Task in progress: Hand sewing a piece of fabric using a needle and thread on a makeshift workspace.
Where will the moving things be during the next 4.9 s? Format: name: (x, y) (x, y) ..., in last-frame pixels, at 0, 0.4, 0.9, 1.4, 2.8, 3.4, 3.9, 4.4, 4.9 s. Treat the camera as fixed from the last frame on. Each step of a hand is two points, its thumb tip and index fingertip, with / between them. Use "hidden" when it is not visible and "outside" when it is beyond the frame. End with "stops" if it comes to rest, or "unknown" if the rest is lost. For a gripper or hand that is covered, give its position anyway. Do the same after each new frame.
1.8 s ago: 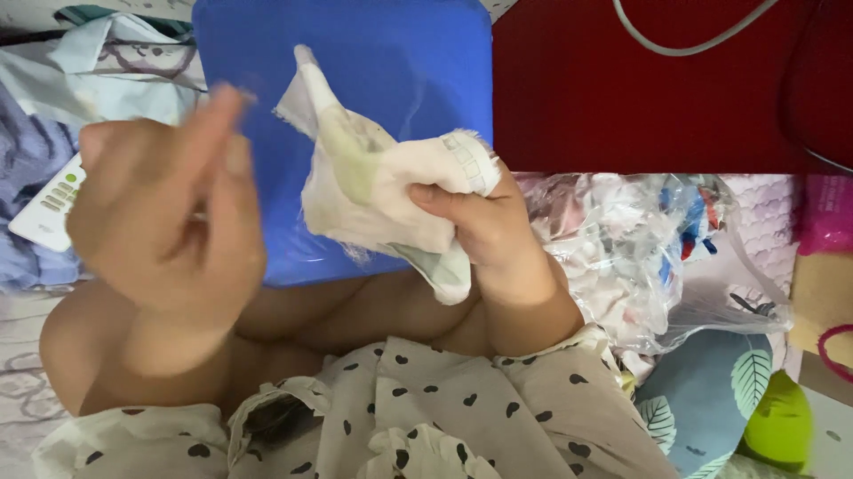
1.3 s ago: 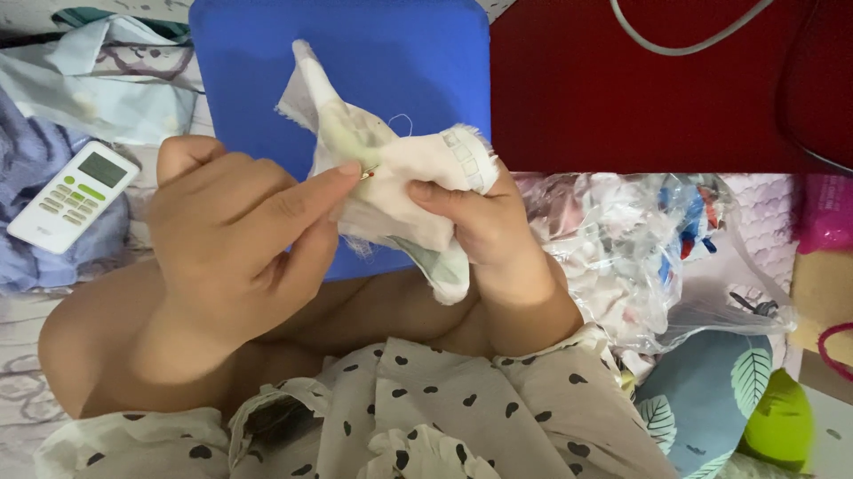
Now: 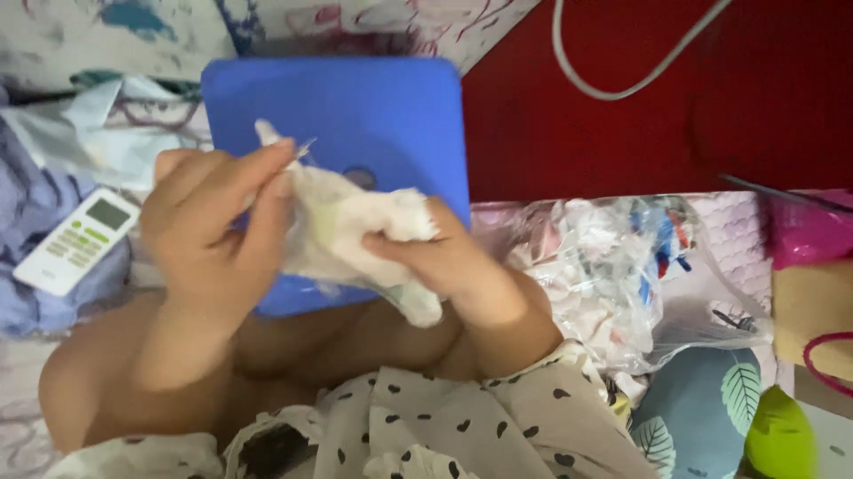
pale pink and green fabric scrap: (353, 229) (327, 253) (352, 251) (354, 200) (402, 212) (390, 214) (398, 227) (396, 224) (391, 229)
cream-handled needle tool (seam ripper): (288, 160) (285, 177) (283, 195) (188, 176) (370, 199) (365, 188) (346, 203) (371, 201) (368, 193)
left hand: (277, 171)/(288, 152) (291, 162)/(298, 170) (321, 221)/(337, 192) (239, 145)/(211, 110) (317, 219)/(363, 202) (278, 211)/(354, 197) (327, 234)/(342, 196) (308, 220)/(361, 202) (302, 213)/(354, 197)
right hand: (366, 243)/(362, 218) (341, 255)/(325, 241) (371, 215)/(355, 202) (371, 199)/(366, 194) (418, 200)/(413, 180) (402, 209)/(399, 188) (402, 196)/(403, 187) (409, 194)/(405, 180) (393, 208)/(395, 190)

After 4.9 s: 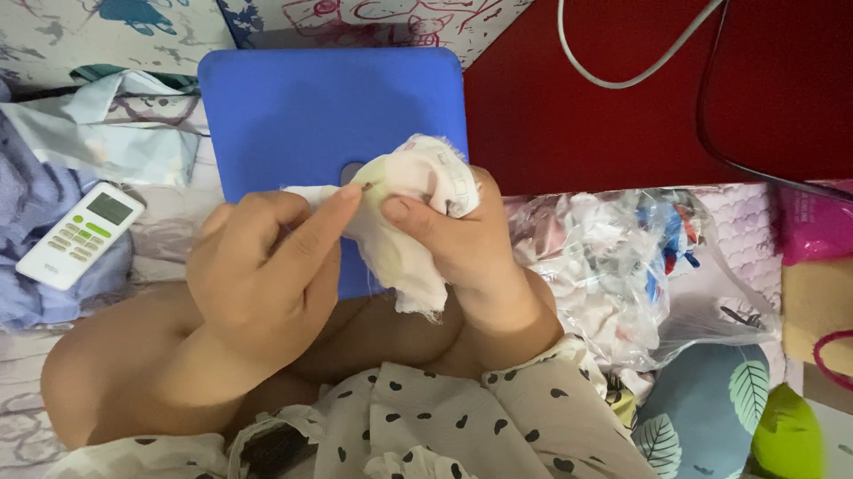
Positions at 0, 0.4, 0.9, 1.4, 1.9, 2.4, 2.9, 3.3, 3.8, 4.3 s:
cream-handled needle tool (seam ripper): (363, 189) (157, 159) (358, 194) (183, 160) (354, 194) (331, 180) (352, 198) (349, 189) (349, 188) (246, 149)
left hand: (295, 210)/(348, 193) (173, 164)/(136, 115) (302, 214)/(344, 190) (177, 153)/(176, 112) (298, 212)/(338, 191) (285, 200)/(327, 179) (293, 218)/(337, 196) (283, 209)/(333, 186) (286, 209)/(333, 185) (226, 175)/(239, 135)
right hand: (388, 205)/(391, 186) (385, 205)/(385, 179) (397, 198)/(394, 173) (400, 203)/(396, 170) (399, 195)/(390, 170) (376, 204)/(378, 178) (396, 197)/(390, 179) (387, 197)/(383, 169) (391, 195)/(390, 166) (396, 202)/(396, 166)

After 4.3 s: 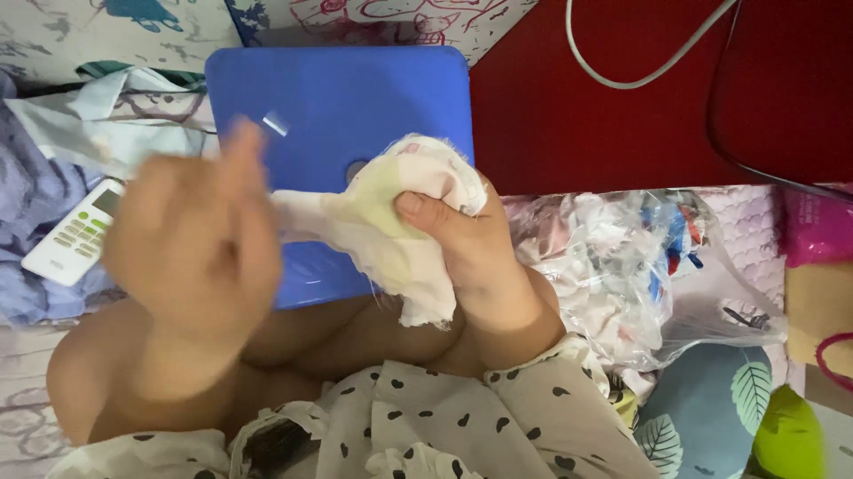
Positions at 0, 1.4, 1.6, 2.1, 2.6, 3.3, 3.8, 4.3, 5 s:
pale pink and green fabric scrap: (384, 224) (365, 225) (382, 226) (376, 206) (381, 200) (382, 210) (378, 211) (372, 215) (379, 212)
cream-handled needle tool (seam ripper): (253, 146) (228, 96) (248, 117) (272, 143) (320, 170) (348, 181) (351, 179) (348, 180) (344, 181)
left hand: (232, 172)/(247, 132) (211, 122)/(220, 87) (230, 137)/(237, 111) (257, 160)/(261, 132) (299, 189)/(312, 165) (285, 211)/(333, 181) (286, 201)/(332, 176) (69, 164)/(19, 111) (269, 206)/(326, 178)
right hand: (402, 200)/(402, 164) (372, 191)/(363, 188) (378, 192)/(373, 174) (379, 159)/(378, 145) (401, 154)/(392, 141) (397, 176)/(396, 147) (394, 184)/(389, 157) stops

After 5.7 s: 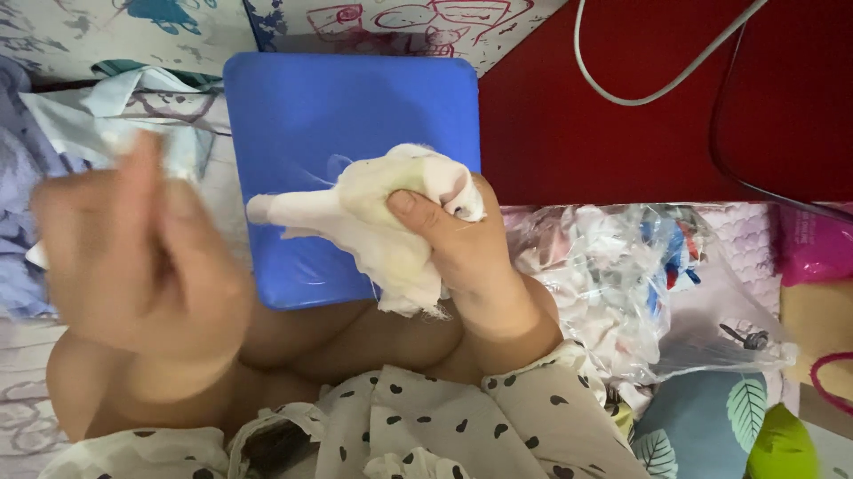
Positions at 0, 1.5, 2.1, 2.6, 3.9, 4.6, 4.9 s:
pale pink and green fabric scrap: (378, 221) (395, 221) (374, 226) (396, 222) (395, 221) (369, 219) (346, 248)
cream-handled needle tool (seam ripper): (157, 166) (366, 188) (195, 130) (364, 193) (360, 188) (309, 166) (130, 67)
left hand: (169, 186)/(145, 145) (299, 200)/(356, 186) (186, 132)/(185, 98) (290, 209)/(352, 191) (287, 209)/(347, 186) (291, 174)/(305, 155) (131, 68)/(122, 31)
right hand: (396, 200)/(393, 183) (403, 195)/(396, 171) (387, 206)/(389, 193) (407, 199)/(399, 177) (408, 198)/(403, 167) (380, 204)/(386, 201) (347, 238)/(353, 235)

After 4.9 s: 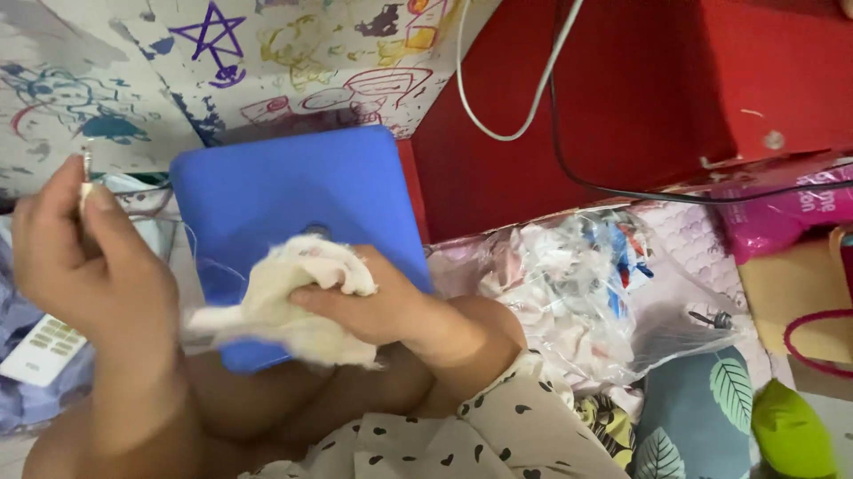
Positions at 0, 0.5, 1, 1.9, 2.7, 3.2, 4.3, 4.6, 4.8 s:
pale pink and green fabric scrap: (300, 306) (321, 304) (309, 287) (343, 260) (335, 262) (337, 262) (325, 259) (334, 264) (334, 260)
cream-handled needle tool (seam ripper): (87, 189) (271, 254) (195, 270) (310, 249) (300, 258) (307, 252) (172, 236) (275, 254) (306, 253)
left hand: (87, 190)/(78, 163) (291, 261)/(308, 255) (229, 249)/(223, 240) (266, 278)/(296, 252) (253, 288)/(288, 265) (245, 279)/(291, 257) (185, 251)/(163, 220) (233, 290)/(266, 263) (251, 284)/(293, 256)
right hand: (299, 297)/(305, 293) (325, 269)/(308, 251) (313, 276)/(304, 251) (344, 249)/(343, 227) (345, 251)/(339, 226) (346, 250)/(341, 231) (329, 263)/(333, 229) (342, 251)/(340, 216) (343, 248)/(339, 226)

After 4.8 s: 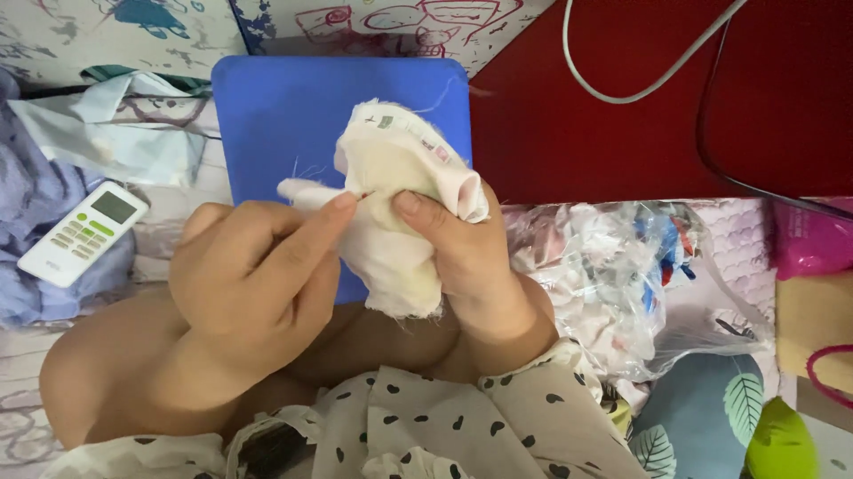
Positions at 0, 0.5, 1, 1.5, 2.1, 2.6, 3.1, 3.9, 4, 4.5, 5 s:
pale pink and green fabric scrap: (386, 210) (381, 213) (387, 212) (386, 213) (383, 216) (386, 212) (386, 213) (347, 247) (353, 241) (349, 229) (378, 205)
cream-handled needle tool (seam ripper): (360, 197) (332, 176) (349, 197) (356, 187) (291, 182) (350, 193) (350, 193) (285, 205) (279, 206) (263, 206) (223, 178)
left hand: (293, 223)/(348, 199) (279, 201)/(326, 177) (283, 226)/(338, 203) (288, 216)/(341, 193) (244, 212)/(280, 182) (275, 214)/(337, 195) (284, 220)/(336, 196) (309, 213)/(335, 200) (321, 229)/(344, 210) (303, 206)/(290, 226) (282, 189)/(271, 153)
right hand: (401, 199)/(396, 171) (391, 206)/(395, 162) (405, 197)/(402, 158) (398, 203)/(393, 164) (401, 204)/(401, 157) (404, 203)/(400, 162) (403, 202)/(403, 156) (366, 238)/(355, 209) (369, 228)/(364, 215) (344, 280)/(324, 202) (385, 195)/(379, 165)

